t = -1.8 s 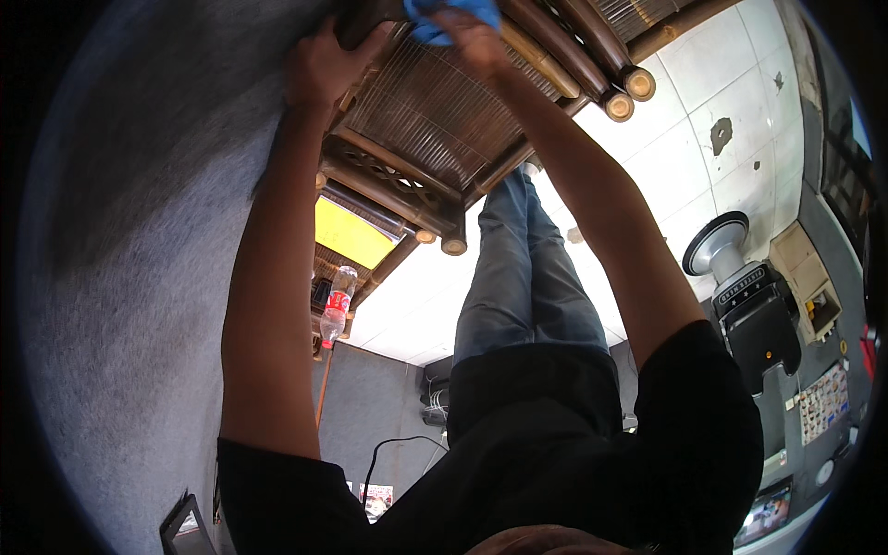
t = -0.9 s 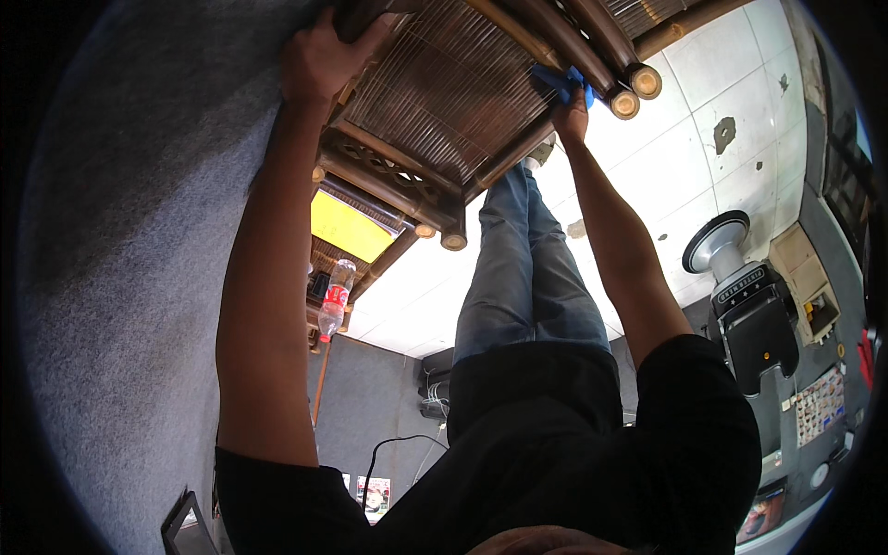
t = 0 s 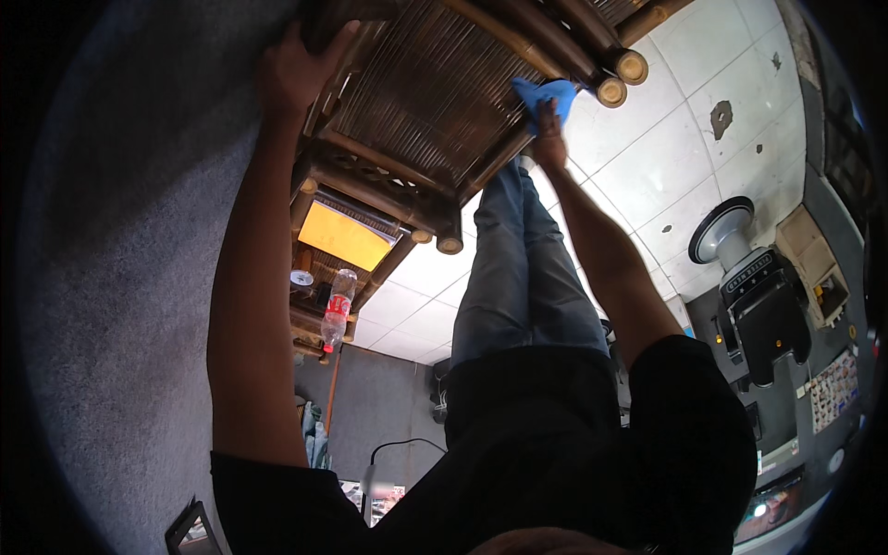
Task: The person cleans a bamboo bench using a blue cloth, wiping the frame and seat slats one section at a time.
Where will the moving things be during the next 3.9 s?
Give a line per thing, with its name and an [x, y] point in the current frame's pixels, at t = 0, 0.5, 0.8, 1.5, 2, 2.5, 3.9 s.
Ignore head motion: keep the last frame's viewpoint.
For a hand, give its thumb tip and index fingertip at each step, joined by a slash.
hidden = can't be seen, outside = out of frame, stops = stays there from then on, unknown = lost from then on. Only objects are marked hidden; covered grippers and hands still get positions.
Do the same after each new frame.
blue cloth: [545, 99] [470, 130] [496, 62] [486, 75] [458, 166] [503, 117] [423, 75]
left hand: [359, 30]/[307, 25] [349, 37]/[298, 42] [349, 38]/[300, 38] [348, 39]/[301, 40] [362, 17]/[310, 27] [345, 26]/[295, 29] [357, 39]/[309, 47]
right hand: [536, 133]/[531, 105] [490, 133]/[488, 109] [523, 98]/[514, 75] [506, 84]/[508, 59] [462, 195]/[450, 177] [502, 110]/[505, 95] [441, 94]/[440, 74]

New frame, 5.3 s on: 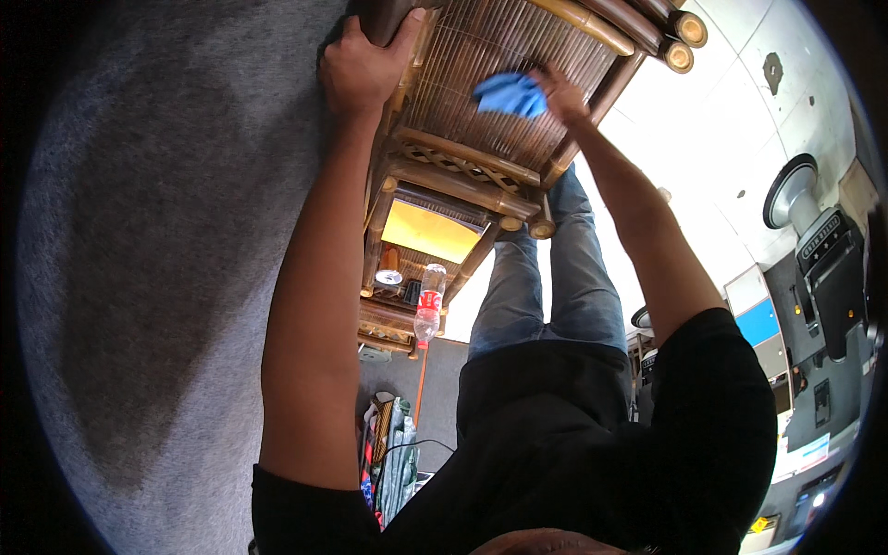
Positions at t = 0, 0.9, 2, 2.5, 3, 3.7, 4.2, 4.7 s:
blue cloth: [511, 94] [566, 104] [602, 65] [531, 170] [568, 96] [531, 24] [475, 162] [520, 19]
right hand: [537, 86]/[518, 70] [588, 104]/[580, 86] [626, 90]/[624, 70] [566, 162]/[567, 157] [587, 119]/[583, 105] [552, 30]/[568, 15] [507, 167]/[499, 157] [534, 32]/[538, 17]

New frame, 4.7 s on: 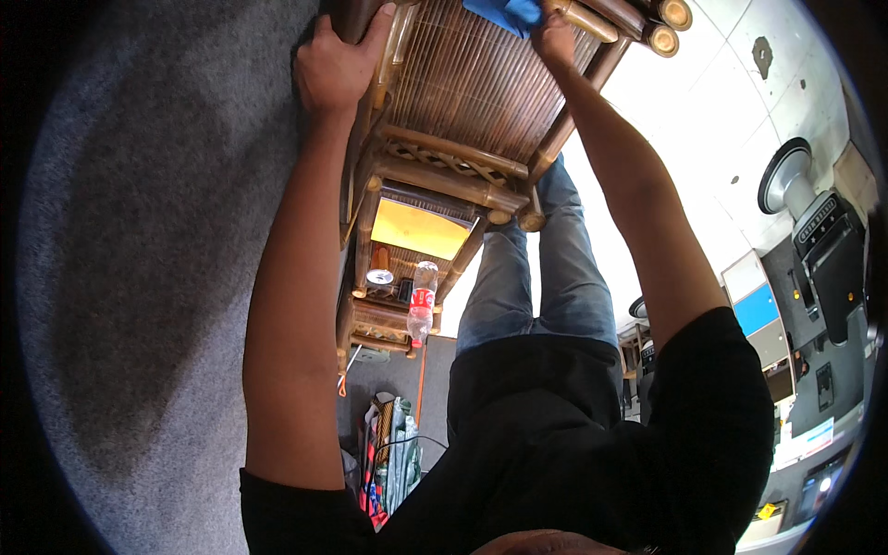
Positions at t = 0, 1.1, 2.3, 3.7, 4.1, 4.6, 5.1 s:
blue cloth: [505, 12] [487, 23] outside outside outside outside [700, 17]
left hand: [384, 24]/[325, 35] [389, 21]/[338, 34] [390, 22]/[342, 37] [376, 21]/[328, 28] [364, 33]/[314, 41] [366, 40]/[317, 50] [380, 34]/[330, 48]
right hand: [519, 25]/[523, 10] [521, 37]/[531, 15] [654, 5]/outside outside outside outside [696, 4]/[683, 4]

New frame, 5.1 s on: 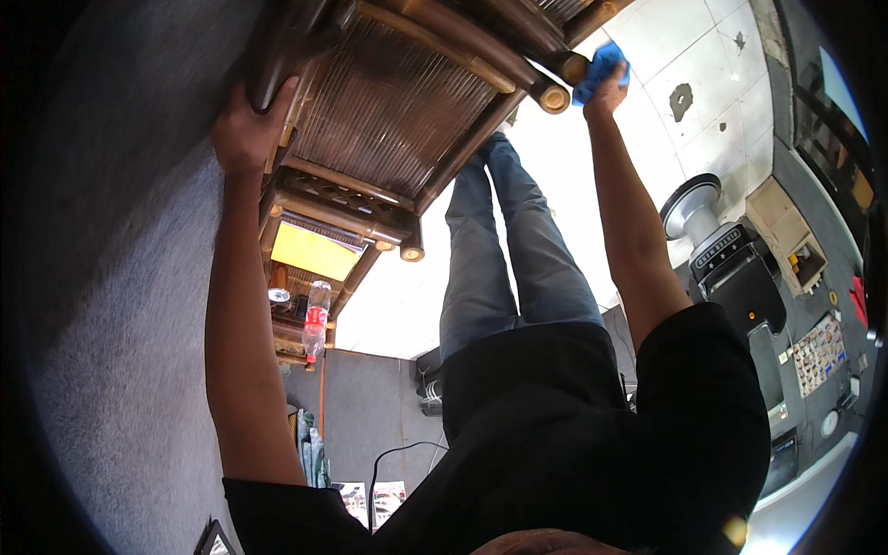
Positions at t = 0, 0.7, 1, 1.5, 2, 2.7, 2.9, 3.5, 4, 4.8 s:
blue cloth: [602, 71] [572, 51] [563, 50] [576, 54] [578, 55] outside outside outside outside outside
left hand: [283, 95]/[242, 101] [248, 103]/[229, 101] [236, 76]/[233, 94] [257, 51]/[254, 71] [257, 48]/[262, 76] [260, 43]/[267, 77] [264, 42]/[269, 76] [268, 44]/[272, 78] [271, 44]/[274, 72] [266, 47]/[272, 82]
right hand: [600, 59]/[589, 57] [576, 48]/[573, 61] [566, 47]/[567, 61] [578, 48]/[577, 66] [580, 49]/[585, 64] outside unknown

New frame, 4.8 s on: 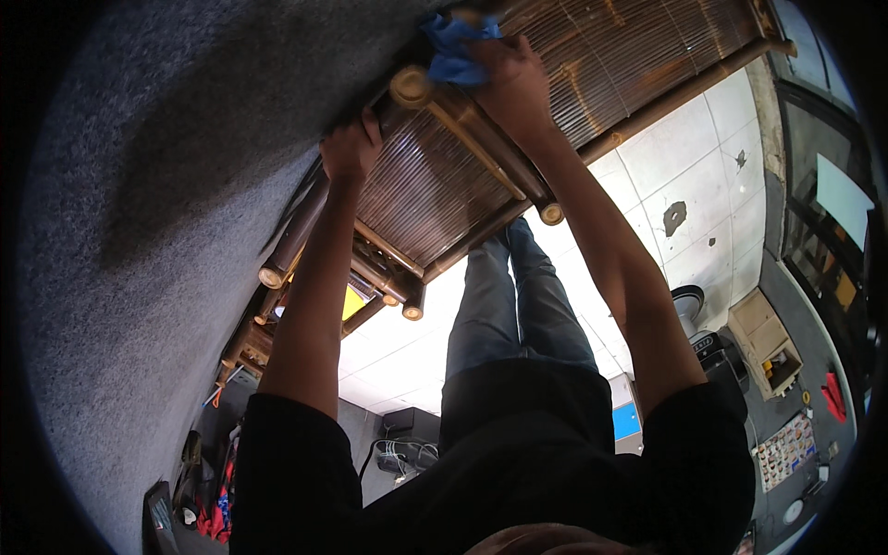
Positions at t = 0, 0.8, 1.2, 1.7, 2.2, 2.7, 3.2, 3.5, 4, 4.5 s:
blue cloth: [458, 47] [415, 95] [467, 27] [418, 81] [551, 29] [438, 20] [461, 24] [472, 61] [472, 56] hidden
right hand: [460, 84]/[465, 42] [426, 126]/[408, 104] [480, 61]/[473, 26] [425, 118]/[410, 87] [523, 42]/[541, 14] [446, 30]/outside [457, 21]/outside [465, 16]/outside [469, 14]/outside [449, 14]/outside

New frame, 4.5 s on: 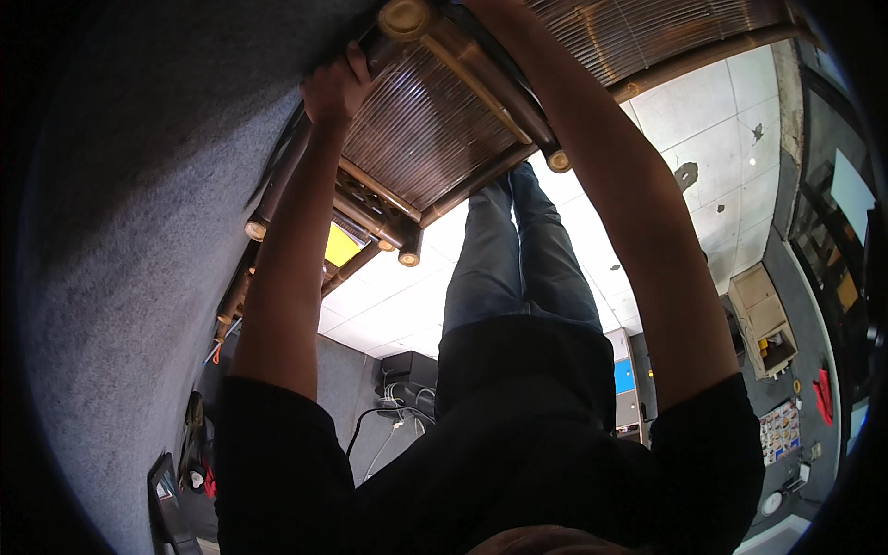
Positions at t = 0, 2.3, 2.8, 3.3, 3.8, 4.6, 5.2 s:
left hand: [356, 46]/[348, 75] [364, 32]/[354, 56] [360, 33]/[349, 60] [362, 34]/[351, 59] [363, 34]/[350, 52] [370, 33]/[363, 36] [366, 37]/[355, 67]

